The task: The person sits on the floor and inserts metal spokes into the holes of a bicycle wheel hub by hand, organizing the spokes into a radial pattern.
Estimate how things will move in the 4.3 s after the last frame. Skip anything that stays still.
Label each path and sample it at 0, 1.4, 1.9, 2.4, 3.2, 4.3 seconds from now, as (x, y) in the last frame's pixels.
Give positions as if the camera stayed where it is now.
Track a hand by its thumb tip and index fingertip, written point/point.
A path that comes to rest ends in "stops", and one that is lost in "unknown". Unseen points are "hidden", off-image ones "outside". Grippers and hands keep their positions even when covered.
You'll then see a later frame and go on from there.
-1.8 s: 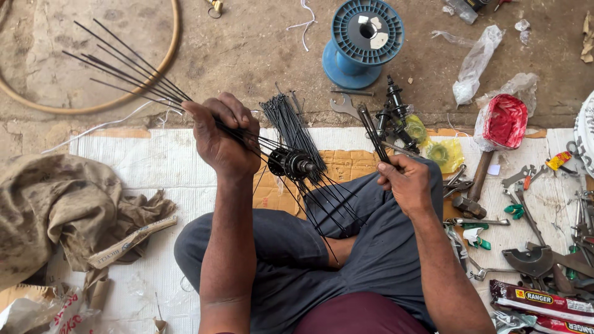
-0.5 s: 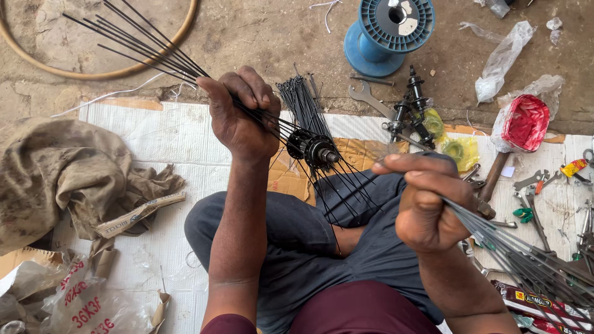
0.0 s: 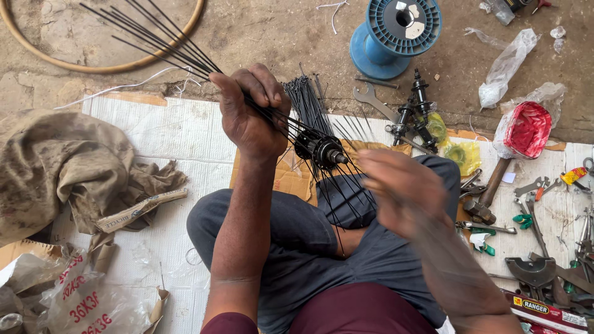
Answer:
black wheel hub with spokes: (319, 148) (311, 153) (309, 148) (317, 118) (315, 115) (313, 123)
bunch of black spokes: (413, 202) (458, 208) (356, 142) (473, 177) (462, 185) (476, 105)
left hand: (211, 83)/(258, 104) (228, 58)/(261, 88) (221, 60)/(256, 88) (189, 84)/(237, 90) (187, 90)/(234, 92) (186, 85)/(234, 93)
right hand: (362, 174)/(364, 164) (441, 209)/(423, 188) (351, 143)/(352, 144) (484, 182)/(451, 160) (449, 181)/(427, 163) (479, 106)/(451, 99)

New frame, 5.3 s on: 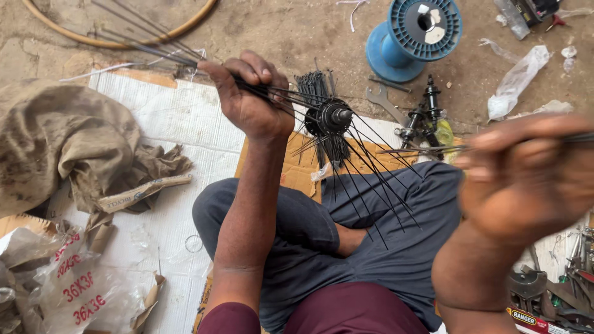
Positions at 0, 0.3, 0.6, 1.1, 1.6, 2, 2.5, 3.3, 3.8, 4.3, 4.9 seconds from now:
black wheel hub with spokes: (329, 118) (330, 118) (330, 117) (330, 120) (327, 126) (328, 127) (332, 127) (331, 128) (328, 131) (295, 142) (300, 140)
bunch of black spokes: (506, 143) (478, 144) (478, 139) (359, 154) (460, 138) (465, 142) (464, 133) (469, 133) hidden hidden hidden
left hand: (200, 70)/(250, 82) (205, 73)/(253, 84) (203, 72)/(252, 83) (207, 73)/(253, 84) (209, 67)/(257, 85) (211, 68)/(257, 84) (215, 70)/(263, 85) (214, 75)/(262, 89) (207, 77)/(256, 92) (177, 63)/(231, 92) (180, 67)/(230, 92)
right hand: (533, 140)/(518, 128) (463, 152)/(444, 137) (482, 148)/(466, 131) (358, 168)/(364, 165) (506, 145)/(479, 123) (476, 147)/(448, 125) (436, 138)/(424, 111) (419, 124)/(418, 110) (404, 150)/(393, 116) (341, 118)/(350, 123) (349, 113)/(350, 113)

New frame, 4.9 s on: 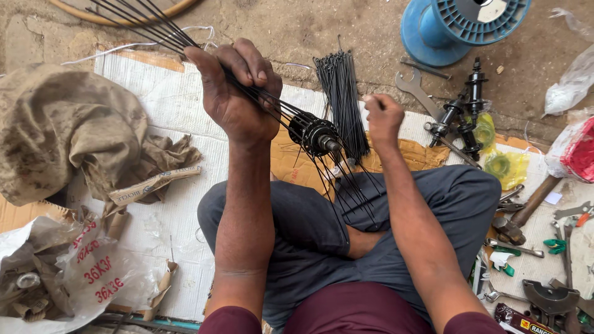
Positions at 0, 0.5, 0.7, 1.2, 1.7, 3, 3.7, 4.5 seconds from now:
black wheel hub with spokes: (314, 135) (322, 130) (322, 133) (325, 133) (371, 191) (405, 188) (425, 159) (443, 151)
single black spoke: (376, 102) (477, 179) (474, 170) hidden hidden hidden hidden hidden
left hand: (188, 59)/(240, 84) (193, 61)/(247, 78) (199, 63)/(251, 81) (204, 64)/(256, 82) (427, 151)/(388, 153) (539, 10)/(497, 44) (363, 80)/(362, 98) (401, 166)/(408, 157)
right hand: (368, 99)/(369, 99) (541, 202)/(577, 184) (491, 183)/(528, 167) (430, 172)/(451, 132) (386, 117)/(366, 121) (401, 133)/(397, 103) outside/(552, 116) outside

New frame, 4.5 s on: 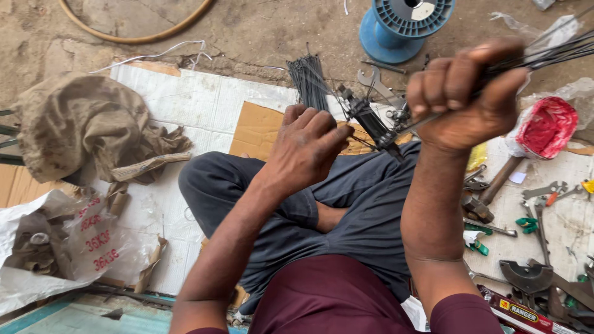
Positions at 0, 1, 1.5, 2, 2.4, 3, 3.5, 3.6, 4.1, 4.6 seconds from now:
black wheel hub with spokes: (371, 123) (360, 126) (325, 111) (291, 95) (285, 95) (288, 90) (293, 98) (298, 102) (303, 112) (325, 126)
left hand: (343, 144)/(347, 134) (329, 81)/(320, 77) (324, 96)/(310, 58) (238, 47)/(273, 30) (190, 74)/(239, 44) (180, 75)/(234, 37) (209, 51)/(258, 30) (223, 49)/(273, 34) (265, 39)/(296, 22) (275, 32)/(313, 24)
right hand: (528, 78)/(483, 58) (392, 60)/(378, 37) (284, 70)/(286, 49) (314, 107)/(314, 53) (328, 92)/(327, 72) (309, 106)/(318, 85) (378, 69)/(375, 75) (381, 39)/(389, 58) (381, 33)/(389, 28) (350, 35)/(352, 66)

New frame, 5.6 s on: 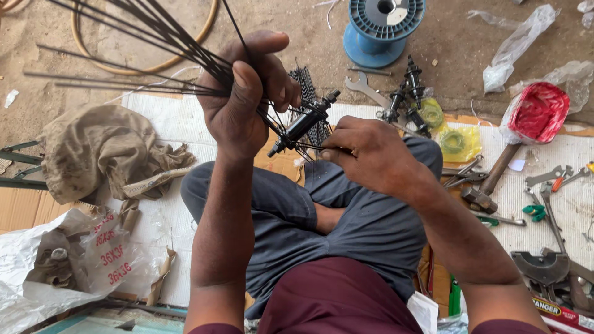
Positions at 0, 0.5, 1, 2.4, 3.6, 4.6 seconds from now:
black wheel hub with spokes: (305, 123) (298, 115) (306, 117) (363, 95) (316, 156) (73, 259)
left hand: (242, 75)/(279, 51) (235, 55)/(269, 34) (285, 42)/(286, 34) (333, 140)/(336, 127) (324, 108)/(300, 77) unknown
right hand: (323, 154)/(326, 148) (342, 118)/(345, 119) (302, 146)/(317, 58) (470, 46)/(444, 33) (256, 99)/(259, 73) (147, 300)/(142, 292)

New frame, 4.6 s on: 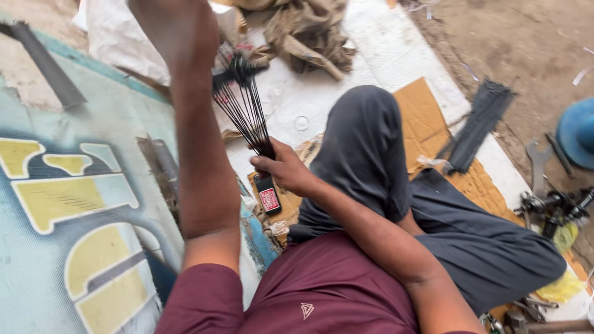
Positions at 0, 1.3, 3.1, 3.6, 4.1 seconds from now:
black wheel hub with spokes: (239, 71) (243, 85) (268, 92) stops
bare black wheel hub: (549, 201) (549, 201) (549, 201) (587, 232) (524, 190)
right hand: (253, 155)/(251, 143) (283, 148)/(289, 131) (551, 199)/(564, 187) (568, 229)/outside (575, 209)/(561, 202)

